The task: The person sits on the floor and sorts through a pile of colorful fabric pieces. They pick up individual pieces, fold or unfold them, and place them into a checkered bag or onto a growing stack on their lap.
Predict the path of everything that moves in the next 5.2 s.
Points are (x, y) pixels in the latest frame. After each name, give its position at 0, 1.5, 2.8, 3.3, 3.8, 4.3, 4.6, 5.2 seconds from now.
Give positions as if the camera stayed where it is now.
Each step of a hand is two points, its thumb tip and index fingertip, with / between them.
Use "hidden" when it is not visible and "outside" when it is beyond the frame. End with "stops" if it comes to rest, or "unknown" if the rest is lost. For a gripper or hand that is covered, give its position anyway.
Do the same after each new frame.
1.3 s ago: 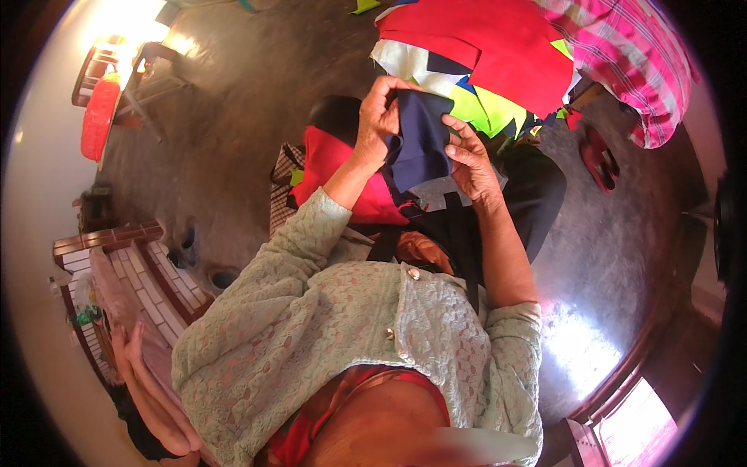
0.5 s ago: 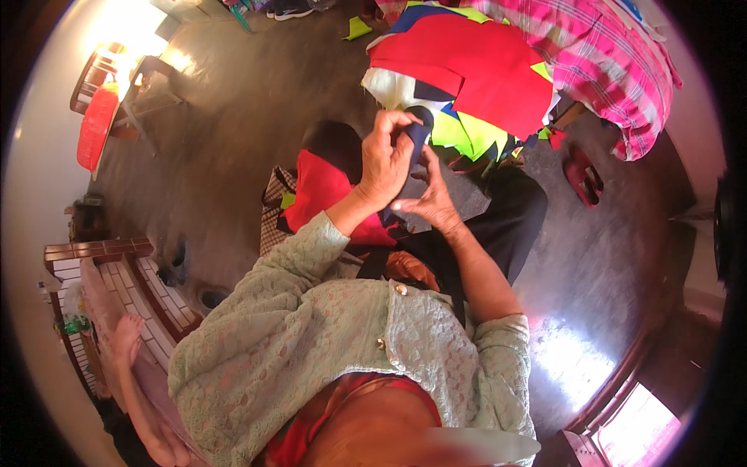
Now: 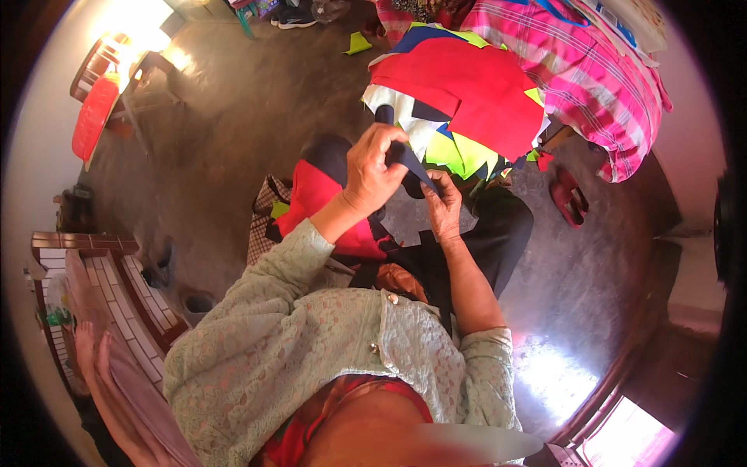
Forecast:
navy fabric strip: (409, 161) (485, 56) (450, 38) stops
lime green and black fabric bunch: hidden hidden (291, 224) (291, 224) (291, 224) (293, 218) (287, 230) (240, 228)
left hand: (406, 154)/(400, 138) (413, 43)/(423, 42) (291, 250)/(287, 250) (303, 241)/(292, 248) (302, 231)/(287, 250) (304, 220)/(299, 232) (288, 236)/(285, 236) (241, 232)/(240, 224)
right hand: (423, 184)/(423, 179) (540, 125)/(531, 99) (477, 225)/(487, 214) (473, 229)/(483, 219) (474, 229)/(484, 220) (472, 228)/(483, 220) (477, 227)/(487, 219) (495, 222)/(503, 214)

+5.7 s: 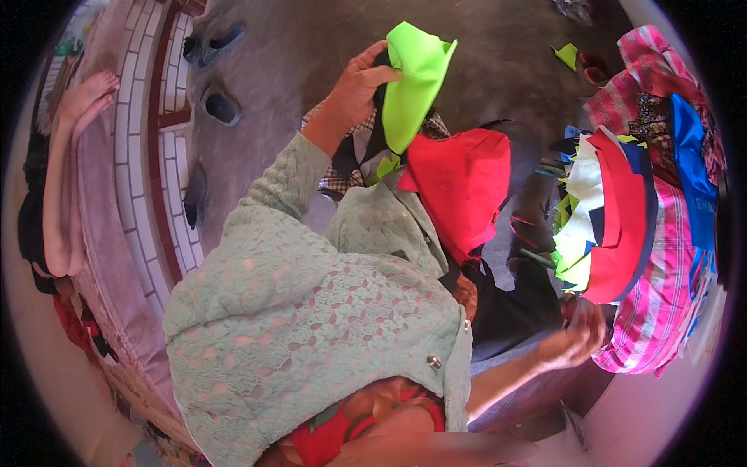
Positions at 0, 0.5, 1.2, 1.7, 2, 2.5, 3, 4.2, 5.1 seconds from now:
lime green and black fabric bunch: (411, 82) (503, 152) (456, 190) (456, 196) (461, 202) (459, 195) (460, 191) (473, 189) (594, 297)
navy, black and lime fabric bunch: (383, 168) (383, 168) (383, 168) (382, 150) (385, 162) (329, 136) (385, 169) (374, 116) (454, 197)
left hand: (401, 74)/(405, 49) (471, 125)/(493, 116) (362, 154)/(341, 145) (402, 173)/(384, 158) (391, 173)/(382, 163) (324, 123)/(325, 119) (375, 173)/(380, 164) (370, 105)/(374, 91) (479, 239)/(487, 233)
right hand: (588, 330)/(600, 314) (507, 156)/(505, 140) (476, 200)/(488, 191) (473, 206)/(483, 203) (481, 210)/(490, 207) (473, 199)/(491, 194) (474, 196)/(488, 190) (496, 190)/(499, 184) (577, 282)/(571, 286)

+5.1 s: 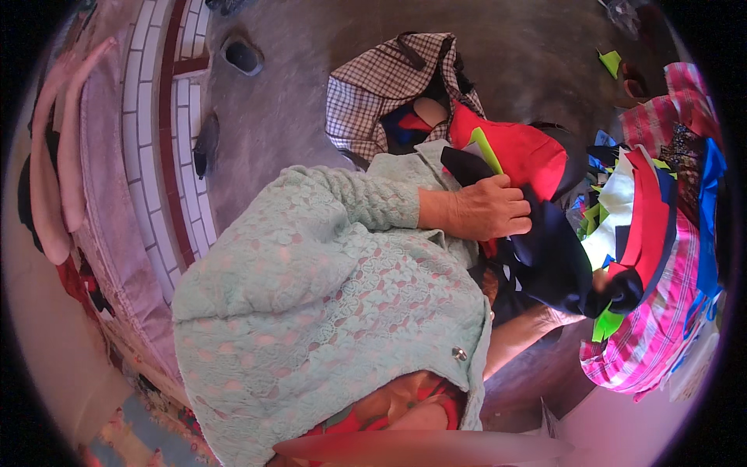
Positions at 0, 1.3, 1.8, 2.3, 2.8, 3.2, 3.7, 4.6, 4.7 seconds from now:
lime green and black fabric bunch: (607, 309) (485, 215) (485, 234) (482, 236) (485, 236) (484, 242) (486, 246) (483, 222) (483, 215)
navy, black and lime fabric bunch: (502, 187) (499, 180) (477, 189) (464, 198) (474, 193) (469, 201) (457, 215) (467, 173) (465, 164)
royal blue fabric piece: (399, 124) (399, 124) (399, 124) (404, 125) (396, 75) (416, 101) (432, 124) (436, 53) (461, 58)
small red fabric piece: hidden hidden hidden hidden (391, 62) (442, 127) (449, 127) (437, 15) (459, 16)
small red fabric piece: hidden hidden hidden hidden hidden hidden hidden (470, 46) (494, 60)
left hand: (511, 230)/(520, 225) (486, 195)/(512, 173) (398, 148)/(411, 140) (397, 136)/(403, 131) (395, 81)/(392, 77) (449, 147)/(451, 139) (450, 149)/(456, 138) (429, 31)/(435, 22) (451, 34)/(459, 24)
right hand: (593, 290)/(587, 292) (498, 211)/(518, 198) (503, 218)/(508, 217) (500, 224)/(508, 218) (503, 222)/(508, 220) (501, 229)/(510, 221) (499, 240)/(502, 228) (498, 212)/(506, 201) (494, 211)/(501, 207)

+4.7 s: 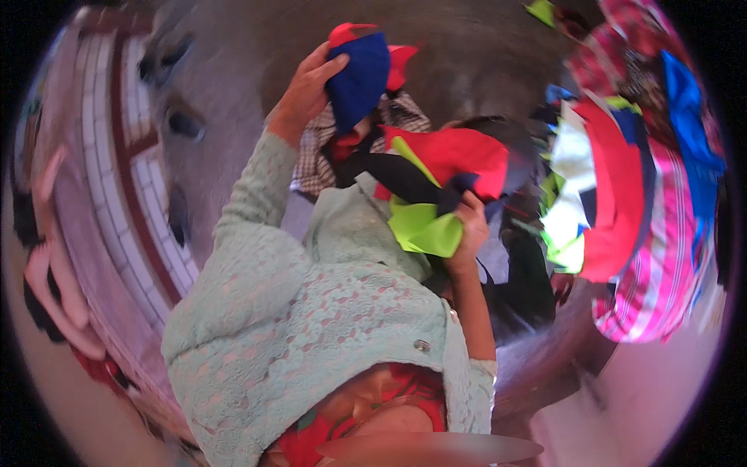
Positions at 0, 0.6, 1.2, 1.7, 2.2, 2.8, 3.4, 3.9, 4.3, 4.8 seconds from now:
lime green and black fabric bunch: (427, 226) (432, 210) (442, 220) stops
navy, black and lime fabric bunch: (406, 175) (433, 210) (461, 249) stops
royal blue fabric piece: (357, 79) (500, 165) (517, 213) (503, 228) (496, 237) (554, 282) (665, 301) (636, 239) (633, 246) (633, 246)
small red fabric piece: (350, 33) (519, 71) (538, 174) (540, 193) (533, 202) (526, 198) (519, 184) (525, 187) (533, 185) (530, 204)
small red fabric piece: (399, 64) (489, 143) (503, 197) (499, 191) (496, 185) (472, 186) (463, 186) (462, 188) (484, 188) (475, 212)
left hand: (345, 55)/(354, 40) (489, 114)/(514, 74) (524, 194)/(533, 179) (523, 215)/(533, 197) (521, 198)/(525, 198) (526, 186)/(527, 189) (512, 175)/(519, 178) (518, 181)/(517, 182) (525, 182)/(524, 182) (516, 210)/(516, 202)
right hand: (442, 216)/(447, 210) (436, 205)/(456, 197) (450, 258)/(482, 229) (516, 233)/(520, 228) (500, 248)/(504, 238) (569, 308)/(575, 286) (668, 309)/(673, 307) (618, 233)/(633, 227) (573, 249)/(595, 239) (524, 216)/(529, 201)

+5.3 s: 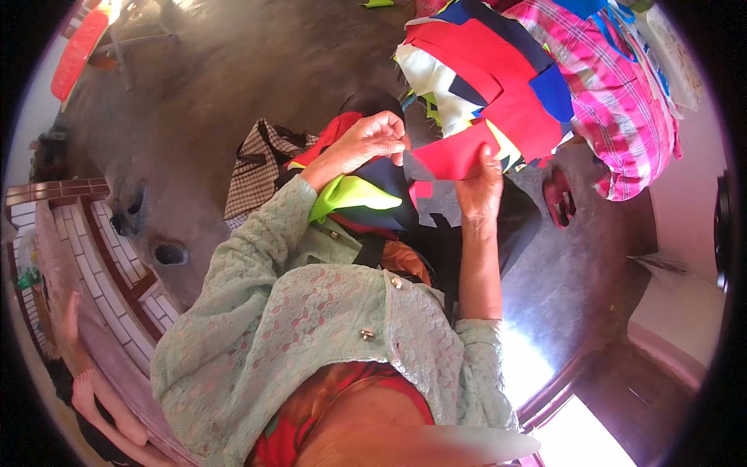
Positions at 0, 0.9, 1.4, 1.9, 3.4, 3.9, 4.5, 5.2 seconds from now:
small red fabric piece: (458, 152) (519, 49) (518, 42) (516, 33) stops
small red fabric piece: (420, 190) (420, 190) (420, 190) (420, 190) hidden (431, 188) (519, 75) (521, 76)
left hand: (400, 144)/(398, 138) (382, 133)/(386, 133) (381, 135)/(384, 133) (379, 135)/(377, 133) (382, 127)/(388, 127) (377, 126)/(379, 128) stops
right hand: (489, 149)/(485, 130) (503, 37)/(516, 22) (510, 56)/(518, 40) (428, 201)/(423, 197) (390, 182)/(395, 178) (428, 170)/(425, 166) (522, 69)/(534, 56) (514, 71)/(533, 57)

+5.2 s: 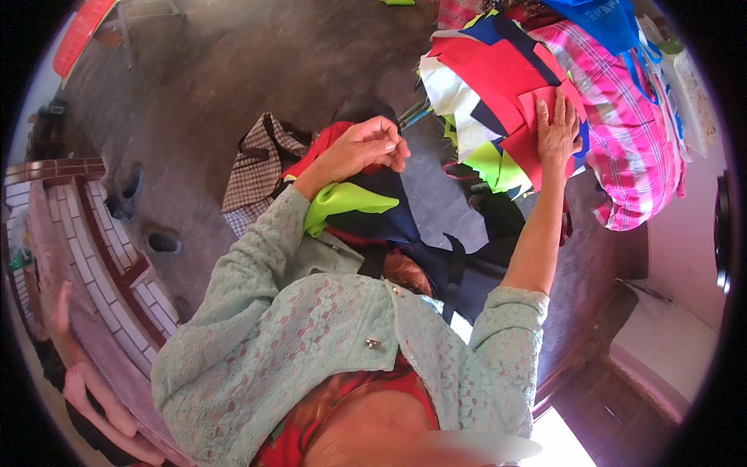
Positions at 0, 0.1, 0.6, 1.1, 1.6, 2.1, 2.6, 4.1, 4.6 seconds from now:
lime green and black fabric bunch: (345, 203) (345, 203) (345, 203) (326, 197) (346, 194) (397, 164) (465, 154) (417, 191) (428, 203)
large red fabric piece: (324, 146) (324, 146) (324, 146) (324, 146) (324, 146) (370, 202) (411, 202) (409, 256) (409, 256)
left hand: (395, 143)/(394, 143) (396, 142)/(396, 143) (395, 135)/(399, 137) (322, 89)/(341, 94) (320, 165)/(328, 156) (345, 157)/(345, 148) (372, 178)/(365, 154) (366, 181)/(367, 154) (416, 190)/(432, 171)
right hand: (540, 101)/(560, 89) (539, 102)/(561, 90) (411, 198)/(426, 149) (341, 220)/(332, 192) (366, 203)/(362, 182) (412, 186)/(427, 158) (463, 196)/(467, 178) (437, 227)/(446, 190) (439, 232)/(450, 193)

